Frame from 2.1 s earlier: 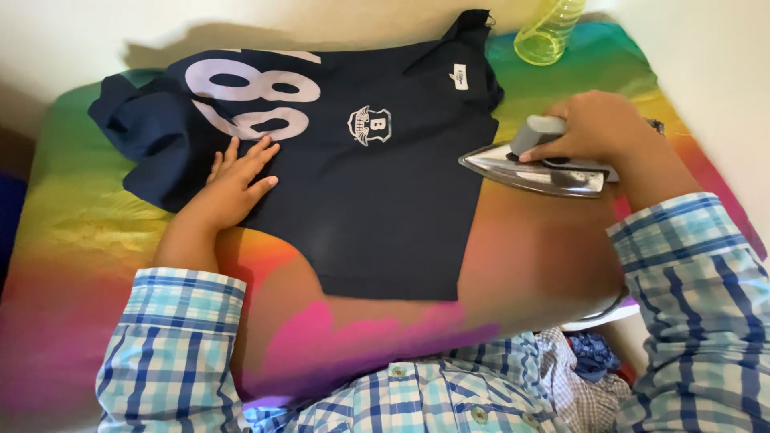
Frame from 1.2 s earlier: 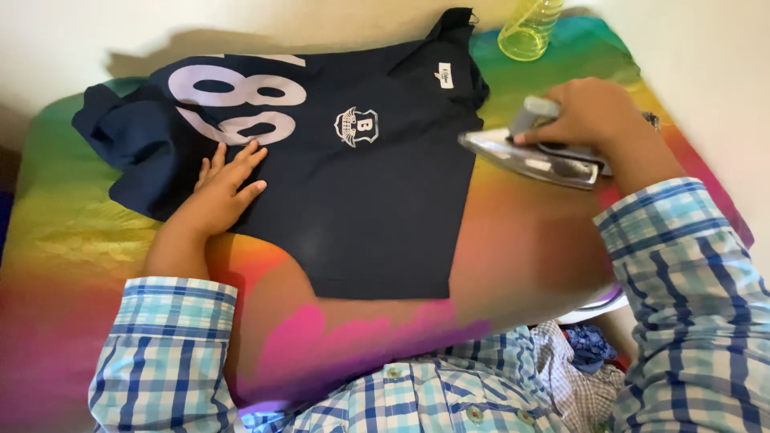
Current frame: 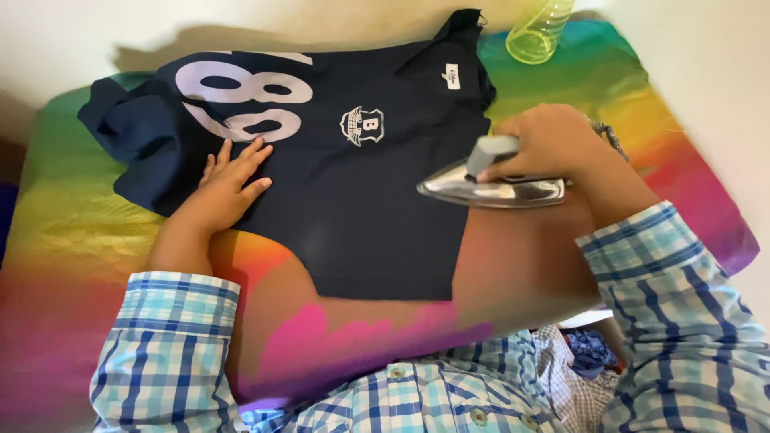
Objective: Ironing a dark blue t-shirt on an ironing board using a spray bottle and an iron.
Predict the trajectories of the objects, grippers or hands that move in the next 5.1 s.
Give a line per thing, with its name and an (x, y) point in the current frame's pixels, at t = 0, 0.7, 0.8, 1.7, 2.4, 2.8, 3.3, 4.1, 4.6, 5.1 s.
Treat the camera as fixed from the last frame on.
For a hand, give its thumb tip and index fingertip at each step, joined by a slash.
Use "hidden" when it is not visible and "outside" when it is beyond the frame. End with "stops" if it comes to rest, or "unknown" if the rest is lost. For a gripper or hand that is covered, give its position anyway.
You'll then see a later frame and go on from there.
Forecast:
grey and chrome iron: (496, 180) (452, 157) (451, 156) (401, 174) (366, 197) (347, 209) (370, 233) (434, 203) (469, 217) (488, 217)
right hand: (484, 186)/(500, 150) (431, 154)/(465, 126) (431, 148)/(464, 124) (385, 181)/(409, 143) (349, 195)/(371, 158) (329, 214)/(348, 174) (359, 250)/(364, 212) (419, 200)/(450, 170) (464, 231)/(479, 197) (481, 229)/(493, 193)

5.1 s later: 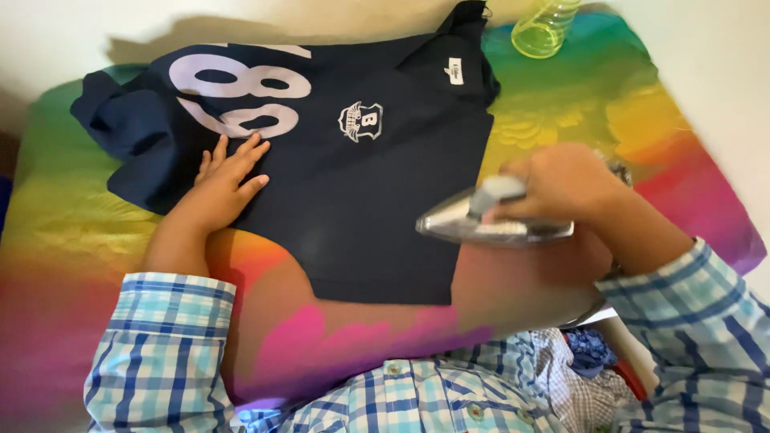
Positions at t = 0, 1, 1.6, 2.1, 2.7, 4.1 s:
grey and chrome iron: (497, 216) (556, 156) (576, 148) (668, 46) (717, 31) (643, 66)
left hand: (265, 182)/(267, 146) (266, 182)/(267, 147) (266, 183)/(269, 146) (264, 187)/(266, 151) (262, 185)/(265, 147) (289, 178)/(281, 156)
right hand: (489, 229)/(502, 192) (529, 151)/(556, 119) (542, 138)/(576, 114) (633, 38)/(652, 55) (711, 40)/(709, 52) (422, 131)/(414, 116)

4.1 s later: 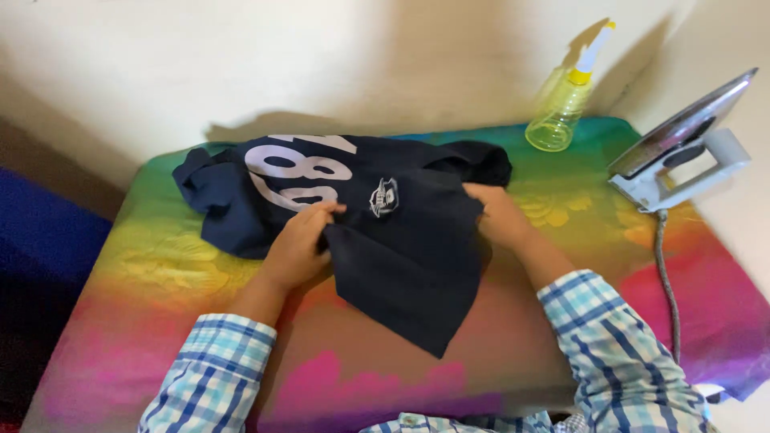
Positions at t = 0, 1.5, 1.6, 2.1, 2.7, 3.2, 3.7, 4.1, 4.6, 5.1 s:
dark blue t-shirt: (367, 216) (463, 172) (459, 199) (344, 155) (286, 155) (389, 203) (388, 239) (381, 236) (379, 234) (382, 221)
left hand: (337, 242)/(333, 223) (356, 154)/(342, 141) (357, 151)/(342, 139) (355, 141)/(329, 129) (356, 167)/(348, 158) (373, 201)/(375, 193) (351, 298)/(365, 292) (272, 332)/(272, 335) (268, 147)/(281, 125) (273, 136)/(270, 133)
right hand: (458, 205)/(451, 192) (535, 150)/(543, 127) (527, 165)/(539, 142) (376, 300)/(371, 287) (407, 168)/(425, 134) (505, 208)/(507, 179) (558, 283)/(562, 230) (570, 222)/(597, 220) (483, 169)/(505, 148) (512, 146)/(518, 125)

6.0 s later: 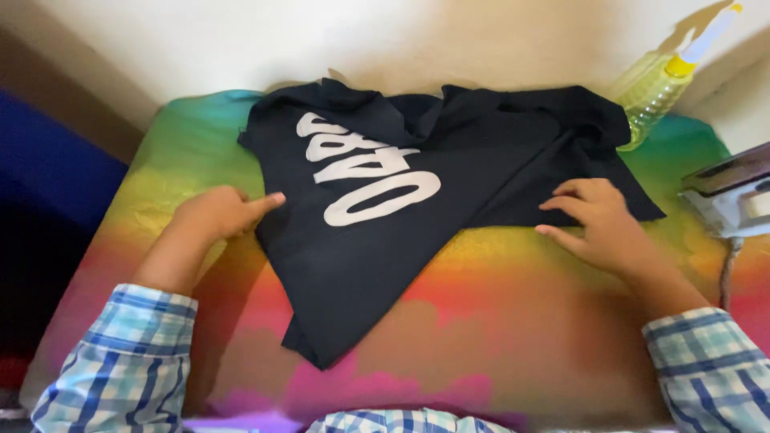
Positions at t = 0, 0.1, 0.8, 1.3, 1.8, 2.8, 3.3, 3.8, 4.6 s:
dark blue t-shirt: (427, 180) (426, 190) (417, 215) (421, 224) (440, 251) (449, 249) (400, 248) stops
grey and chrome iron: (731, 195) (731, 195) (731, 195) (731, 195) (731, 195) (731, 195) outside (637, 200) (384, 276)
left hand: (275, 196)/(239, 207) (287, 224)/(246, 237) (300, 186)/(292, 173) (300, 196)/(289, 171) (295, 228)/(291, 219) (288, 214)/(252, 173) (347, 258)/(356, 231) (274, 220)/(255, 217) (280, 216)/(262, 221)
right hand: (543, 227)/(549, 207) (522, 239)/(522, 216) (595, 240)/(585, 234) (462, 285)/(455, 273) (540, 334)/(514, 314) (741, 217)/outside outside (672, 214)/(682, 208) (384, 271)/(418, 233)

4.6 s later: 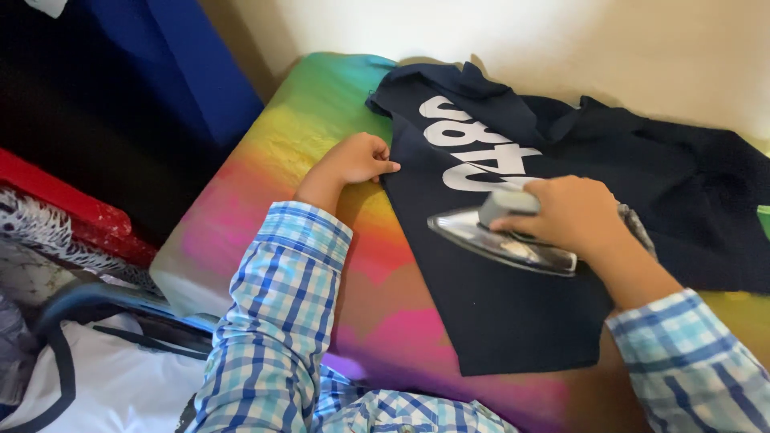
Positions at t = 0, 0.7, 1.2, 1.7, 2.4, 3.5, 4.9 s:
grey and chrome iron: (505, 235) (466, 206) (472, 225) (570, 239) (599, 289) (496, 223) (627, 326)
right hand: (494, 236)/(530, 212) (443, 192)/(484, 177) (445, 216)/(485, 199) (534, 226)/(579, 219) (567, 282)/(605, 263) (473, 218)/(510, 199) (599, 338)/(625, 308)

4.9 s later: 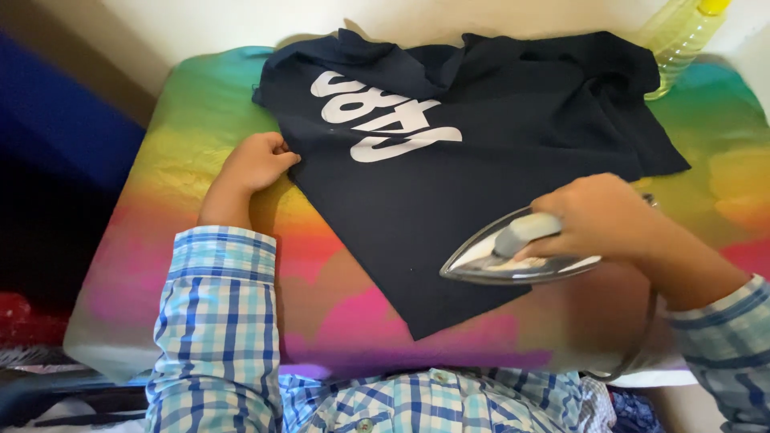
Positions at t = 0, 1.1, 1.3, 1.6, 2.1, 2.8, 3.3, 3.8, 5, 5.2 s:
grey and chrome iron: (520, 251) (441, 241) (394, 206) (373, 178) (358, 181) (406, 203) (481, 213) (513, 244) (495, 265) (465, 229)
right hand: (521, 265)/(540, 229) (434, 253)/(454, 213) (381, 213)/(410, 178) (351, 174)/(385, 145) (332, 173)/(367, 143) (386, 206)/(417, 170) (471, 217)/(502, 188) (509, 247)/(530, 213) (499, 281)/(510, 238) (455, 234)/(495, 202)

